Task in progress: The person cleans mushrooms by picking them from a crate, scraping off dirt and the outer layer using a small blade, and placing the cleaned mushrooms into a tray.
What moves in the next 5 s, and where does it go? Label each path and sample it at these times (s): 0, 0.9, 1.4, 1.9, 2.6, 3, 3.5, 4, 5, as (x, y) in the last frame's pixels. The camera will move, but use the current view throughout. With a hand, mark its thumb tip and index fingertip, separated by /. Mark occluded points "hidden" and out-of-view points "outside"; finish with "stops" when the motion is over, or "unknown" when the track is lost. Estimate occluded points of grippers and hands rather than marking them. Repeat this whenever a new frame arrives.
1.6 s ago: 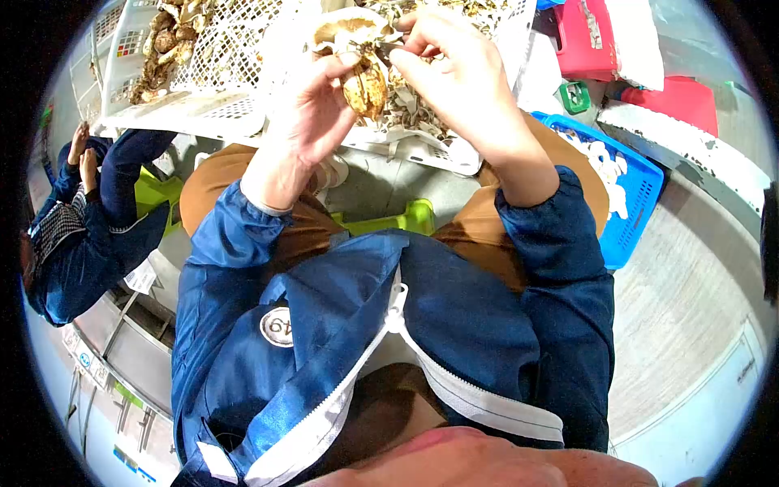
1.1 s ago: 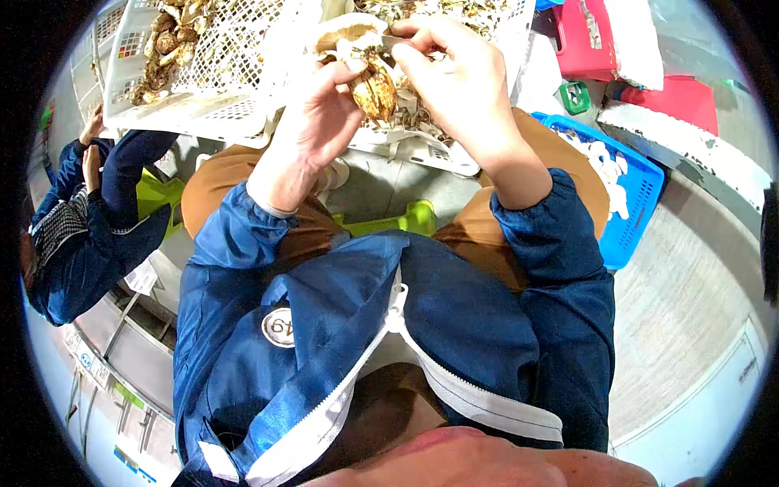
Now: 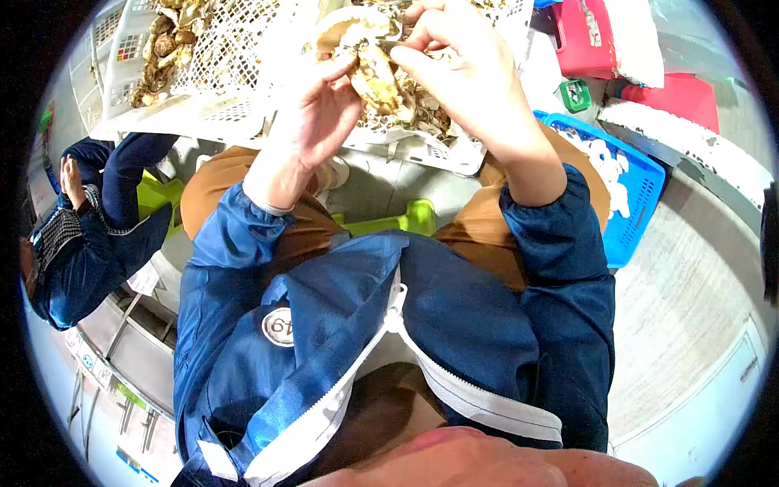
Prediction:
large mushroom with thick stem: (368, 58) (341, 64) (359, 63) (344, 51) (360, 59) (363, 61) (355, 58) (353, 65) (346, 73)
small metal blade: (389, 45) (418, 31) (399, 43) (387, 46) (376, 46) (379, 45) (374, 48) (381, 45) (384, 62)
left hand: (342, 55)/(362, 27) (310, 49)/(368, 36) (341, 60)/(364, 32) (304, 52)/(357, 37) (322, 50)/(364, 36) (325, 53)/(365, 45) (319, 52)/(358, 39) (319, 52)/(365, 42) (331, 66)/(354, 44)
right hand: (410, 46)/(426, 48) (440, 33)/(456, 35) (420, 53)/(428, 53) (408, 51)/(425, 51) (390, 52)/(400, 47) (392, 56)/(400, 45) (392, 58)/(394, 46) (396, 57)/(401, 47) (405, 69)/(404, 58)

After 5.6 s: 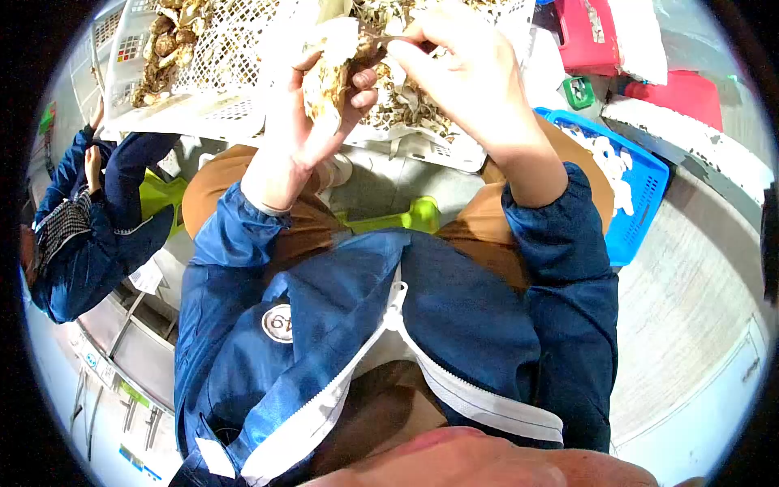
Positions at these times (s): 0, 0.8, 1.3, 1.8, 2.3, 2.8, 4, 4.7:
large mushroom with thick stem: (331, 71) (354, 62) (348, 69) (351, 55) (347, 59) (349, 82) (356, 68) (350, 65)
left hand: (309, 45)/(360, 39) (329, 50)/(372, 49) (318, 56)/(368, 64) (325, 49)/(376, 52) (327, 57)/(373, 58) (319, 59)/(368, 95) (355, 100)/(364, 54) (349, 88)/(349, 24)
right hand: (414, 42)/(422, 43) (391, 61)/(389, 48) (446, 22)/(452, 20) (395, 44)/(405, 40) (389, 61)/(391, 44) (458, 19)/(458, 14) (408, 58)/(413, 39) (405, 44)/(415, 41)

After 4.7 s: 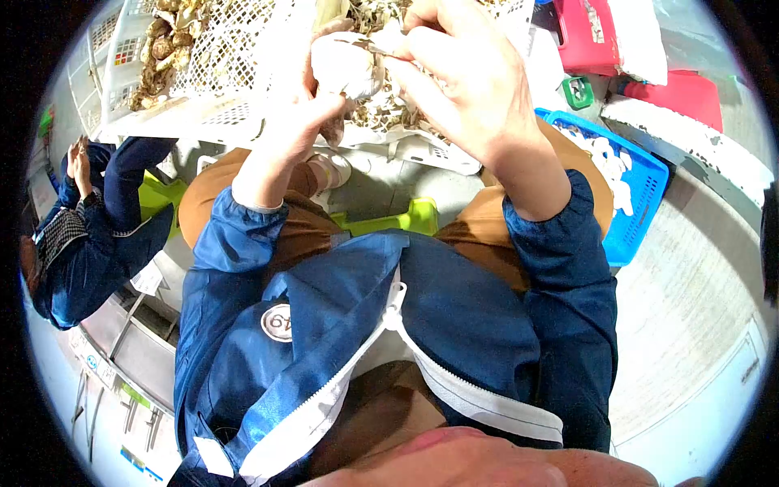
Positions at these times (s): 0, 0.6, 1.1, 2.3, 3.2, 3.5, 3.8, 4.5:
large mushroom with thick stem: (346, 69) (353, 75) (351, 74) (347, 79) (339, 82) (347, 83) (348, 86) (335, 66)
small metal blade: (375, 50) (368, 57) (375, 67) (388, 62) (389, 42) (388, 71) (381, 61) (378, 54)
left hand: (345, 94)/(345, 28) (356, 106)/(355, 34) (364, 100)/(352, 26) (349, 101)/(351, 32) (330, 101)/(347, 33) (350, 110)/(360, 39) (346, 113)/(355, 56) (308, 60)/(360, 66)
right hand: (400, 50)/(410, 46) (395, 73)/(395, 55) (399, 80)/(391, 57) (408, 67)/(413, 56) (416, 50)/(426, 51) (405, 84)/(408, 69) (393, 72)/(393, 60) (399, 60)/(406, 53)

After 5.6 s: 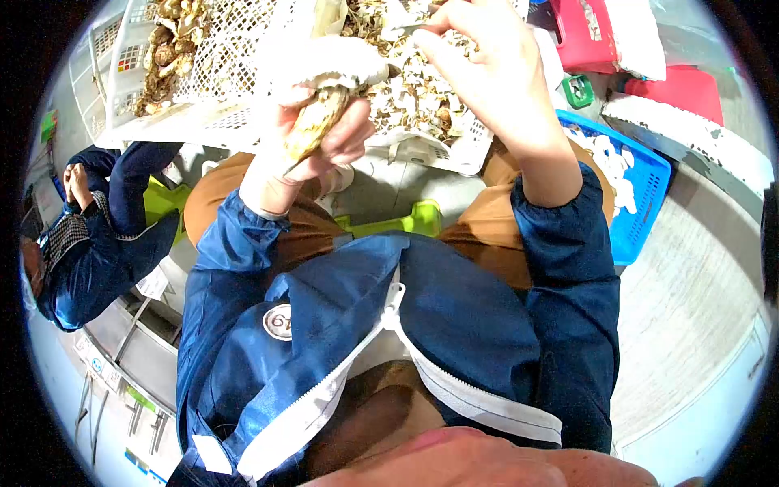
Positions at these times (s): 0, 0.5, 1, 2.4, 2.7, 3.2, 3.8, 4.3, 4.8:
large mushroom with thick stem: (331, 88) (339, 59) (338, 80) (336, 78) (339, 82) (333, 77) (334, 84) (324, 78) (330, 83)
small metal blade: (411, 28) (389, 40) (380, 45) (389, 35) (348, 96) outside (351, 72) (349, 79) (346, 86)
left hand: (299, 80)/(364, 93) (341, 88)/(360, 64) (278, 47)/(331, 36) (288, 76)/(350, 28) (309, 84)/(343, 25) (290, 82)/(343, 31) (305, 75)/(338, 38) (308, 75)/(339, 53) (297, 71)/(351, 64)
right hand: (437, 28)/(449, 26) (392, 50)/(391, 58) (401, 47)/(407, 48) (400, 48)/(405, 40) (370, 99)/(373, 89) (452, 5)/(458, 2) (373, 77)/(377, 68) (480, 1)/outside (362, 93)/(361, 77)

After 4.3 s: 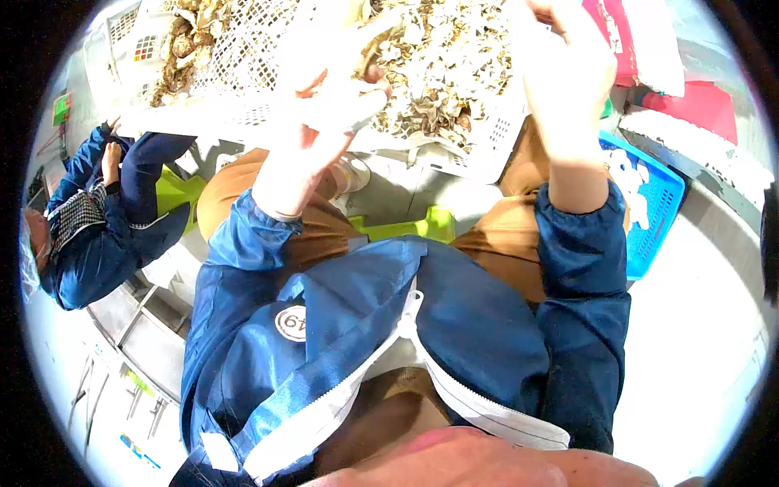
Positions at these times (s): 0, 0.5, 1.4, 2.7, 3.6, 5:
large mushroom with thick stem: (348, 80) (355, 86) (359, 84) (358, 85) (360, 84) (356, 94)
small metal blade: (376, 85) (374, 92) (408, 69) (397, 90) hidden (388, 103)
left hand: (333, 77)/(364, 56) (322, 72)/(376, 68) (323, 71)/(373, 55) (325, 74)/(363, 40) (329, 76)/(363, 49) (341, 120)/(347, 97)
right hand: (513, 14)/(517, 9) (390, 101)/(389, 83) (426, 86)/(431, 73) (419, 102)/(424, 90) (484, 27)/(490, 24) (416, 108)/(418, 97)

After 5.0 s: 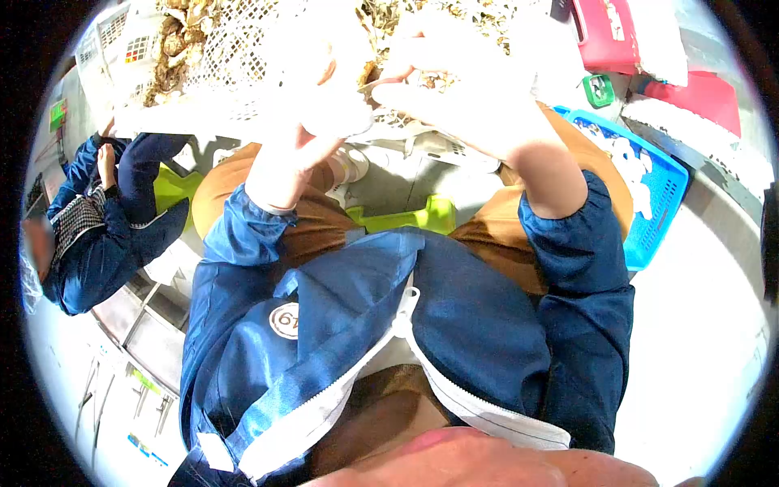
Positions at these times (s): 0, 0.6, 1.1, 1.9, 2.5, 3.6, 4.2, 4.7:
large mushroom with thick stem: (344, 83) (340, 84) (351, 81) (351, 78) (349, 91) (354, 90) (354, 98) (360, 104)
small metal blade: (369, 86) (368, 84) (368, 82) (362, 84) hidden hidden (380, 53) (383, 73)
left hand: (329, 109)/(336, 86) (310, 69)/(346, 59) (325, 77)/(351, 48) (327, 59)/(360, 36) (326, 71)/(364, 55) (345, 75)/(361, 38) (350, 88)/(364, 46) (348, 95)/(368, 52)
right hand: (398, 90)/(400, 79) (443, 18)/(453, 13) (389, 86)/(394, 77) (385, 83)/(392, 77) (465, 3)/(473, 1) (434, 30)/(440, 27) (391, 58)/(393, 48) (401, 72)/(409, 66)

